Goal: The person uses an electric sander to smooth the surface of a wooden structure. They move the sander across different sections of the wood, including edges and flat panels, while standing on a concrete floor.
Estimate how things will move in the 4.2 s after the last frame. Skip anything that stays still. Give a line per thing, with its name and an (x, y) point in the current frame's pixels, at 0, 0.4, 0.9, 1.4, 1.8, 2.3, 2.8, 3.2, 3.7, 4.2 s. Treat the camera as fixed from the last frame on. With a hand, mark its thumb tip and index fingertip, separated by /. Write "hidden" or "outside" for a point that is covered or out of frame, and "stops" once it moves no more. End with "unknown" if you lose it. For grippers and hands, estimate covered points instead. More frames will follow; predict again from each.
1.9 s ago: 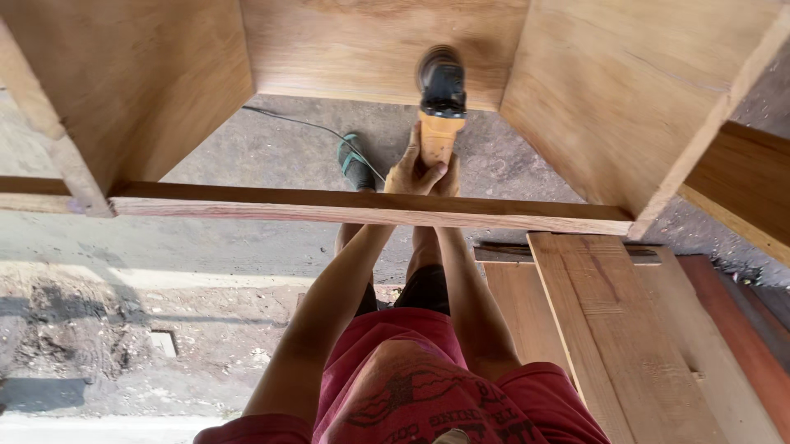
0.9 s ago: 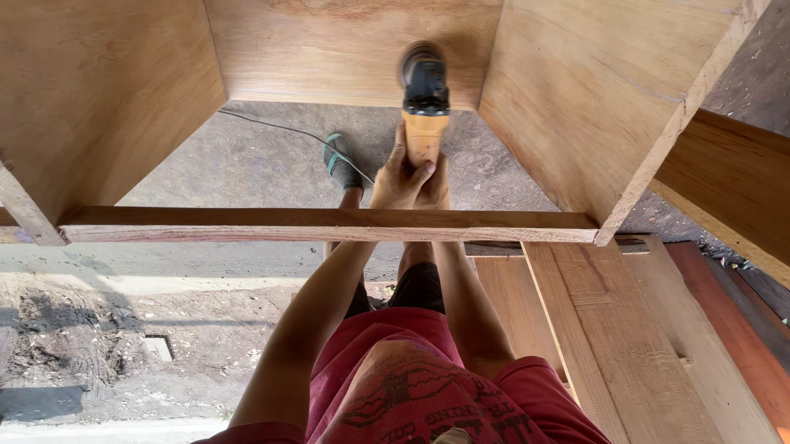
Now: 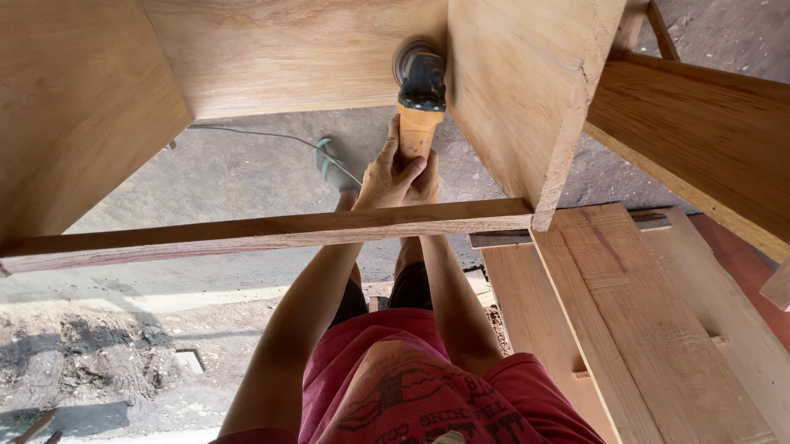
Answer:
orange and black electric sander: (418, 121) (363, 123) (245, 101) (267, 98) (222, 97) (370, 79) (384, 59) (392, 68) (349, 85) (302, 69)
left hand: (423, 162)/(391, 115) (379, 162)/(344, 128) (268, 132)/(236, 108) (282, 134)/(257, 106) (254, 131)/(231, 108) (386, 119)/(346, 82) (402, 103)/(359, 63) (411, 110)/(374, 65) (375, 124)/(334, 88) (322, 108)/(281, 75)
right hand: (393, 165)/(417, 148) (359, 171)/(378, 154) (273, 149)/(282, 126) (283, 149)/(293, 125) (255, 146)/(258, 116) (362, 128)/(381, 111) (377, 113)/(398, 97) (382, 117)/(406, 102) (352, 132)/(371, 117) (300, 122)/(321, 99)

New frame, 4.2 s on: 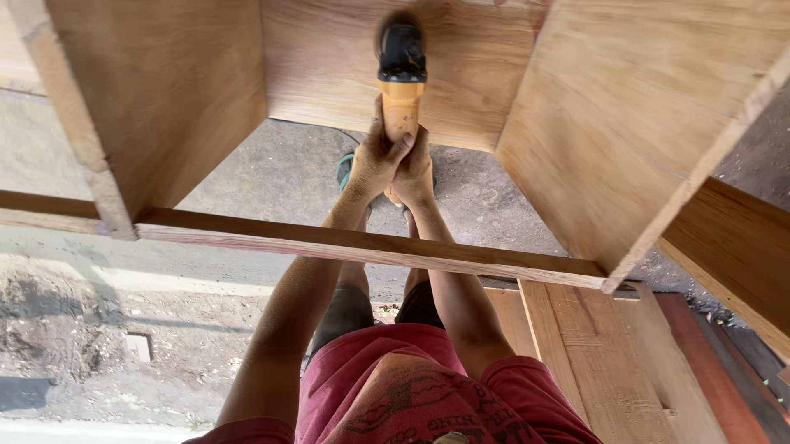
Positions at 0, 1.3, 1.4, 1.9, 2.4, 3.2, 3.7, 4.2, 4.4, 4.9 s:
orange and black electric sander: (401, 96) (344, 65) (372, 65) (477, 82) (380, 69) (443, 102) (489, 97) (493, 96) (512, 111) (369, 89)
left hand: (412, 134)/(376, 96) (363, 103)/(326, 73) (389, 106)/(351, 73) (487, 126)/(451, 81) (397, 108)/(356, 77) (452, 136)/(415, 95) (492, 137)/(455, 94) (499, 136)/(464, 92) (511, 148)/(482, 99) (388, 127)/(349, 93)
right hand: (386, 141)/(409, 125) (348, 117)/(364, 102) (368, 119)/(387, 105) (451, 131)/(475, 121) (377, 121)/(393, 107) (418, 142)/(444, 124) (465, 141)/(489, 130) (467, 140)/(487, 131) (469, 147)/(496, 134) (369, 139)/(382, 119)

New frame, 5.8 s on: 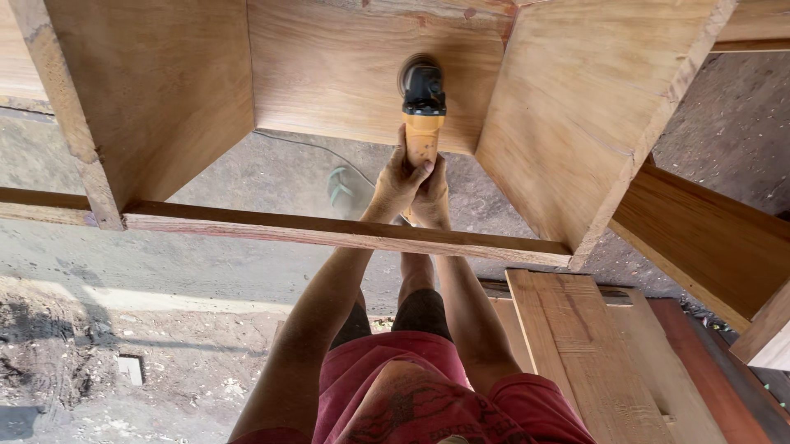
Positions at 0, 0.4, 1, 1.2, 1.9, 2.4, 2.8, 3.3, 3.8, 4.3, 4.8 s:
orange and black electric sander: (422, 126) (419, 112) (448, 118) (460, 125) (381, 126) (312, 96) (434, 103) (307, 65) (277, 91) (292, 82) (381, 89)
left hand: (430, 162)/(395, 124) (435, 149)/(399, 114) (458, 156)/(423, 117) (466, 164)/(435, 122) (393, 159)/(359, 127) (334, 129)/(302, 103) (435, 141)/(404, 97) (326, 101)/(289, 73) (300, 126)/(262, 96) (314, 122)/(283, 92) (388, 129)/(360, 93)
right hand: (403, 167)/(424, 153) (411, 158)/(429, 144) (430, 162)/(451, 150) (438, 164)/(462, 152) (363, 167)/(380, 153) (321, 147)/(338, 123) (397, 141)/(421, 125) (313, 118)/(329, 101) (288, 138)/(301, 121) (298, 135)/(315, 116) (354, 136)/(376, 120)

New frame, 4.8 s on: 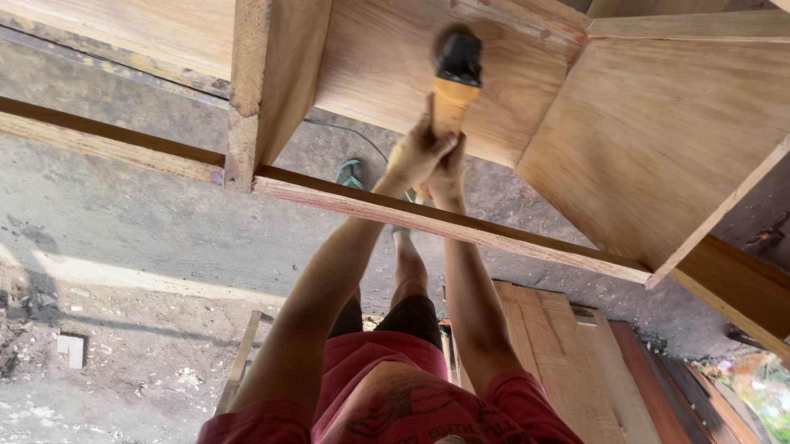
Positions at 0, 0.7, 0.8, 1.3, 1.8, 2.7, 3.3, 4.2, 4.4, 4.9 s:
orange and black electric sander: (453, 97) (361, 125) (376, 105) (349, 79) (368, 166) (483, 185) (511, 158) (520, 133) (522, 149) (435, 239)
left hand: (453, 136)/(425, 98) (376, 153)/(338, 125) (388, 141)/(351, 109) (369, 116)/(328, 83) (390, 196)/(353, 167) (485, 219)/(461, 178) (507, 195)/(485, 152) (519, 170)/(494, 128) (521, 188)/(498, 145) (447, 273)/(419, 238)
right hand: (420, 138)/(443, 126) (357, 166)/(371, 144) (368, 150)/(382, 131) (349, 133)/(365, 116) (371, 202)/(386, 181) (466, 217)/(476, 206) (479, 193)/(498, 184) (493, 171)/(510, 162) (494, 187)/(512, 179) (423, 269)/(438, 250)

